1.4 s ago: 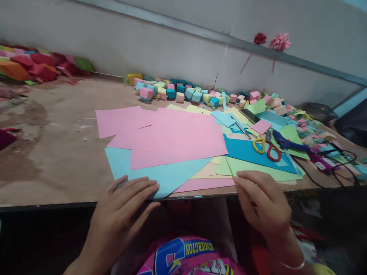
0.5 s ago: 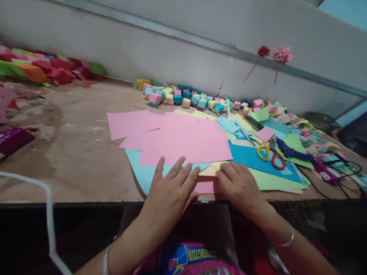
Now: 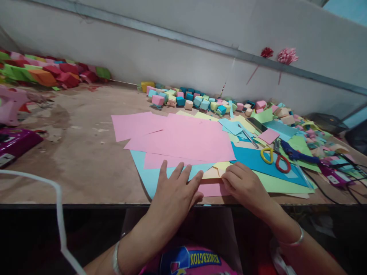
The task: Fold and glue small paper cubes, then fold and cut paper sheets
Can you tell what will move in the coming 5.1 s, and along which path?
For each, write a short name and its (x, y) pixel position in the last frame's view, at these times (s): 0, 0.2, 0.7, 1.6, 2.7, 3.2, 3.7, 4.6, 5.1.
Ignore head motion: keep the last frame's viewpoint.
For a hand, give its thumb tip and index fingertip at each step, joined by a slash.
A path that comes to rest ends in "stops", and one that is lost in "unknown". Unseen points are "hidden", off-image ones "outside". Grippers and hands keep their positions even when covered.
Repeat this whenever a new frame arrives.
peach paper sheet: (212, 173) (215, 175) (240, 168) hidden (197, 134) (194, 132) (190, 144) (187, 118) (184, 103)
right hand: (225, 176)/(226, 184) (235, 177)/(230, 183) (257, 158)/(254, 164) unknown

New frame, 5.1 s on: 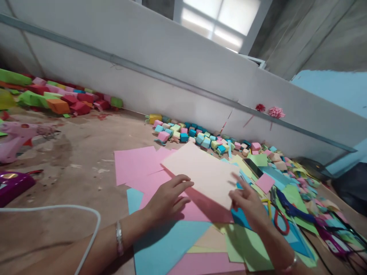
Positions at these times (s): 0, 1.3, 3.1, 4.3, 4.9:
peach paper sheet: (202, 173) (191, 172) (208, 158) (186, 200) (187, 200)
left hand: (188, 196)/(194, 187) (178, 176)/(169, 185) (165, 147)/(167, 149) (173, 177)/(172, 166) (175, 171)/(175, 172)
right hand: (229, 191)/(228, 180) (216, 179)/(215, 185) (229, 141)/(229, 140) (218, 194)/(214, 202) (211, 188)/(217, 191)

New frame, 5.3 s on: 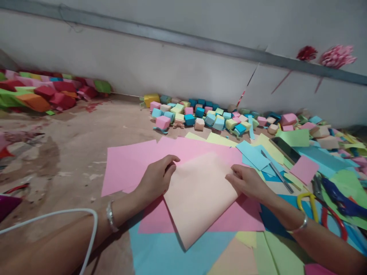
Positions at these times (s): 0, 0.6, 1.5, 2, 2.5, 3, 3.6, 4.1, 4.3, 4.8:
peach paper sheet: (200, 195) (200, 192) (202, 187) (202, 185) (201, 184) (201, 184) (199, 184) (206, 182) (207, 184) (206, 192)
left hand: (175, 165)/(179, 163) (172, 168)/(178, 165) (190, 195)/(194, 188) (183, 187)/(187, 176) (172, 172)/(171, 163) (170, 167)/(176, 159) (173, 164)/(177, 160) (171, 161)/(175, 159) (177, 162)/(176, 158) (180, 168)/(178, 165)
right hand: (229, 175)/(241, 179) (230, 180)/(239, 183) (228, 173)/(234, 178) (227, 170)/(235, 175) (226, 170)/(235, 176) (227, 172)/(234, 177) (227, 171)/(234, 177) (237, 157)/(234, 161) (238, 156)/(241, 165) (236, 160)/(242, 168)

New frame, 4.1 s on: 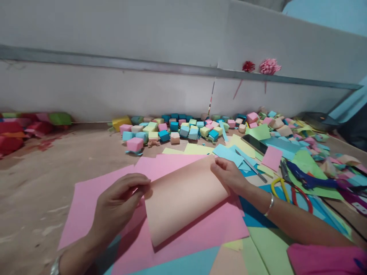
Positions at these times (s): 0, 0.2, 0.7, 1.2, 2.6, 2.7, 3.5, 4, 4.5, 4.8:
peach paper sheet: (185, 199) (186, 200) (188, 208) (189, 208) (190, 209) (191, 209) (199, 206) (188, 219) (202, 204) (201, 206)
left hand: (144, 187)/(147, 184) (151, 185)/(150, 181) (157, 191)/(156, 188) (159, 193)/(158, 194) (162, 194)/(162, 205) (170, 193)/(168, 203) (197, 195)/(196, 177) (192, 189)/(194, 183) (194, 191)/(197, 178) (200, 199)/(197, 179)
right hand: (211, 164)/(210, 168) (212, 163)/(217, 171) (212, 167)/(218, 173) (212, 167)/(219, 172) (206, 175)/(206, 179) (206, 174)/(207, 179) (209, 174)/(209, 177) (197, 202)/(197, 203) (225, 251)/(224, 252) (230, 227)/(215, 207)

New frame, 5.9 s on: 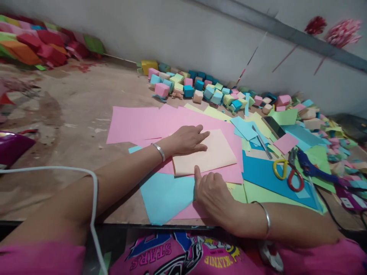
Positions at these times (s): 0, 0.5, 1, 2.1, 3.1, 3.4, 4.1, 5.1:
peach paper sheet: (208, 155) (206, 156) (207, 156) (207, 154) (203, 145) (203, 142) (203, 133) (201, 139)
left hand: (207, 149)/(208, 136) (207, 149)/(208, 135) (207, 149)/(208, 136) (206, 147)/(207, 132) (194, 131)/(193, 130) (194, 129)/(196, 128) (180, 147)/(177, 153) (180, 148)/(175, 155)
right hand: (205, 188)/(194, 168) (180, 198)/(169, 176) (236, 176)/(232, 165) (239, 169)/(231, 167) (210, 164)/(209, 166) (213, 157)/(212, 161) (220, 144)/(218, 146) (214, 137)/(221, 144)

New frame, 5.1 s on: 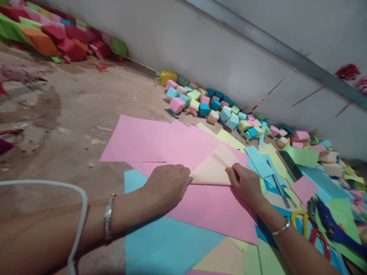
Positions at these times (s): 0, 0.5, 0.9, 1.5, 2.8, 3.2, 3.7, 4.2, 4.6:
peach paper sheet: (213, 170) (214, 168) (214, 168) (216, 168) (216, 161) (212, 168) (220, 159) (223, 163) (227, 162)
left hand: (188, 177)/(181, 185) (185, 179)/(180, 186) (183, 180)/(180, 187) (191, 186)/(191, 191) (217, 199)/(223, 183) (183, 199)/(190, 181) (220, 211)/(220, 182) (216, 211)/(224, 183) (217, 209)/(224, 183)
right hand: (228, 169)/(234, 178) (226, 168)/(233, 176) (226, 168)/(233, 176) (226, 168)/(233, 176) (229, 171)/(228, 175) (230, 169)/(226, 172) (229, 169)/(226, 172) (239, 174)/(239, 175) (249, 188)/(242, 180)

